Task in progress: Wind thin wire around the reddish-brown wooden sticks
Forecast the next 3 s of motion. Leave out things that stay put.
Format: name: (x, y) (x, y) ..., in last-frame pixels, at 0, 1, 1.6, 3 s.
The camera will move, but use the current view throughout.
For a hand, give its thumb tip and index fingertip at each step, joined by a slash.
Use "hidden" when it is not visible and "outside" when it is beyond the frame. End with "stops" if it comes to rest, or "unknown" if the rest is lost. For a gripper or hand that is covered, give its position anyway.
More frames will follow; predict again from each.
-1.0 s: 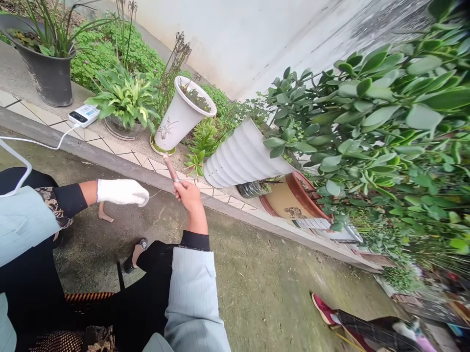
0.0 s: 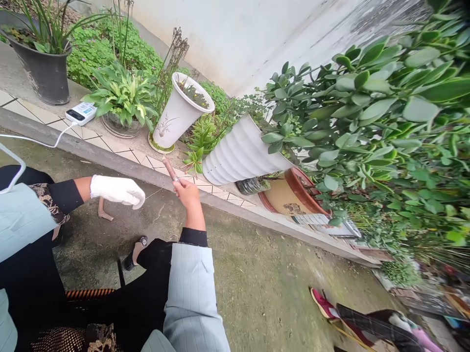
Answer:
straight reddish-brown wooden stick: (178, 184) (166, 186) (147, 203) (167, 185)
thin metal wire: (155, 193) (152, 193) (142, 197) (154, 194)
right hand: (172, 182)/(172, 187) (162, 185)/(162, 189) (149, 206)/(144, 204) (165, 184)/(164, 189)

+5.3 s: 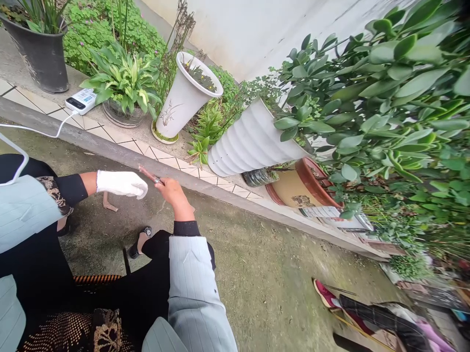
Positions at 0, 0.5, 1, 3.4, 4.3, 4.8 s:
straight reddish-brown wooden stick: (164, 187) (187, 172) (146, 209) (152, 202) (142, 209) (171, 172)
curved reddish-brown wooden stick: (106, 201) (106, 201) (106, 201) hidden (119, 191) (113, 194)
thin metal wire: (157, 183) (162, 177) (142, 195) (145, 199) (138, 196) (156, 178)
right hand: (156, 186)/(157, 189) (187, 167)/(182, 171) (145, 212)/(144, 214) (148, 204)/(148, 207) (145, 214)/(142, 215) (168, 172)/(167, 177)

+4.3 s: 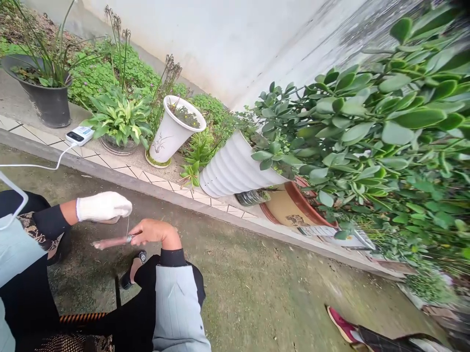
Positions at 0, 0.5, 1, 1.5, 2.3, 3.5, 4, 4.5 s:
straight reddish-brown wooden stick: (132, 239) (162, 199) (154, 215) (150, 228) (151, 217) (151, 210) (147, 231) (161, 202)
curved reddish-brown wooden stick: (110, 221) (103, 226) (107, 224) (109, 234) (103, 238) (111, 226) (115, 226) (115, 225)
thin metal wire: (128, 225) (147, 206) (154, 216) (141, 225) (142, 213) (149, 210) (137, 229) (147, 203)
left hand: (129, 212)/(123, 217) (133, 222)/(129, 228) (135, 208)/(130, 213) (132, 211)/(128, 216) (132, 221)/(126, 225) (133, 208)/(130, 212) (129, 221)/(125, 226) (137, 214)/(133, 220)
right hand: (134, 244)/(132, 244) (159, 200)/(158, 204) (151, 222)/(147, 222) (146, 231)/(146, 234) (143, 220)/(145, 223) (147, 217)/(142, 216) (140, 234)/(143, 236) (158, 205)/(155, 205)

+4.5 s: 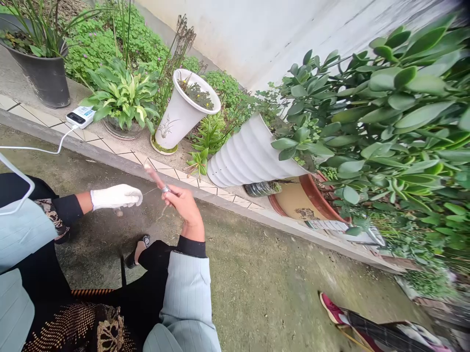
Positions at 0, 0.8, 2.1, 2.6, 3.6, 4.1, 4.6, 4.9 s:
straight reddish-brown wooden stick: (167, 191) (155, 200) (155, 213) (158, 196) (172, 186) (139, 223) (162, 200) (144, 222)
curved reddish-brown wooden stick: (119, 212) (116, 211) (112, 208) (113, 209) (104, 213) (110, 220) stops
thin metal wire: (151, 192) (153, 200) (146, 211) (155, 196) (154, 194) (135, 207) (148, 200) (140, 211)
left hand: (141, 203)/(137, 208) (136, 192)/(133, 196) (136, 204)/(130, 209) (138, 196)/(134, 201) (138, 212)/(134, 217) (135, 194)/(133, 197) (137, 213)/(132, 215) (137, 206)/(133, 209)
right hand: (163, 194)/(160, 194) (151, 206)/(146, 205) (148, 215)/(150, 218) (156, 201)/(151, 198) (168, 184)/(165, 187) (140, 230)/(136, 231) (153, 198)/(154, 200) (146, 229)/(141, 228)

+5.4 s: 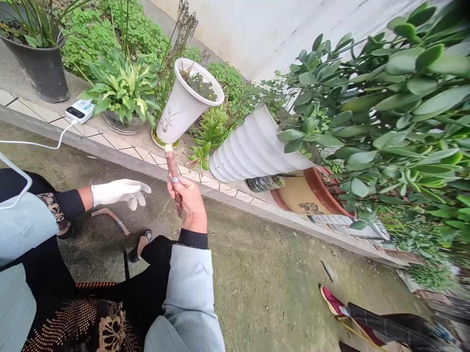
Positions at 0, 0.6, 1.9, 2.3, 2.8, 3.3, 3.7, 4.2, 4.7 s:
straight reddish-brown wooden stick: (175, 182) (169, 185) (179, 182) (189, 184) (184, 187) (149, 222) (181, 191) (160, 207) (155, 187)
thin metal wire: (158, 183) (154, 193) (154, 182) (163, 183) (157, 191) (136, 197) (156, 190) (147, 203) (146, 187)
left hand: (143, 190)/(151, 193) (139, 208)/(143, 213) (134, 175)/(137, 176) (139, 194)/(144, 199) (141, 197)/(129, 205) (132, 173)/(130, 179) (137, 193)/(132, 198) (138, 207)/(129, 210) (138, 193)/(132, 197)
right hand: (173, 182)/(169, 181) (167, 177)/(163, 177) (182, 171)/(179, 174) (193, 171)/(190, 173) (180, 185)/(180, 186) (146, 225)/(147, 229) (177, 193)/(173, 195) (152, 207)/(153, 209) (155, 191)/(152, 192)

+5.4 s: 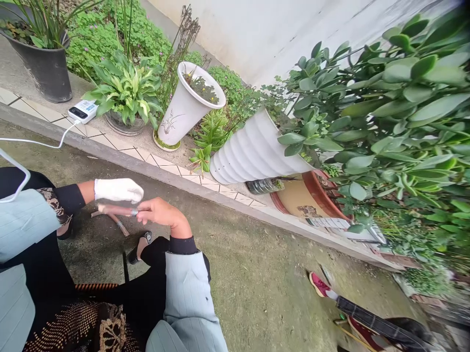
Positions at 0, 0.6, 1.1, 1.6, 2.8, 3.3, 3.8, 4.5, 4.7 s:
straight reddish-brown wooden stick: (136, 212) (158, 186) (148, 223) (164, 188) (157, 197) (151, 193) (168, 196) (171, 180) (168, 189)
curved reddish-brown wooden stick: (115, 218) (115, 218) (115, 218) (115, 214) (105, 209) (110, 205) (111, 208) (113, 212) (112, 214)
thin metal wire: (134, 210) (150, 188) (140, 215) (153, 195) (147, 195) (150, 193) (151, 189) (154, 186) (154, 191)
left hand: (142, 198)/(135, 199) (143, 193)/(140, 196) (138, 207)/(131, 210) (142, 210)/(136, 214) (138, 205)/(130, 209) (141, 192)/(137, 196) unknown
right hand: (139, 216)/(139, 220) (156, 187)/(154, 191) (145, 223)/(148, 228) (161, 189)/(163, 186) (150, 199)/(152, 197) (149, 199)/(149, 200) (160, 196)/(160, 198) (169, 184)/(165, 186) (163, 190)/(162, 192)

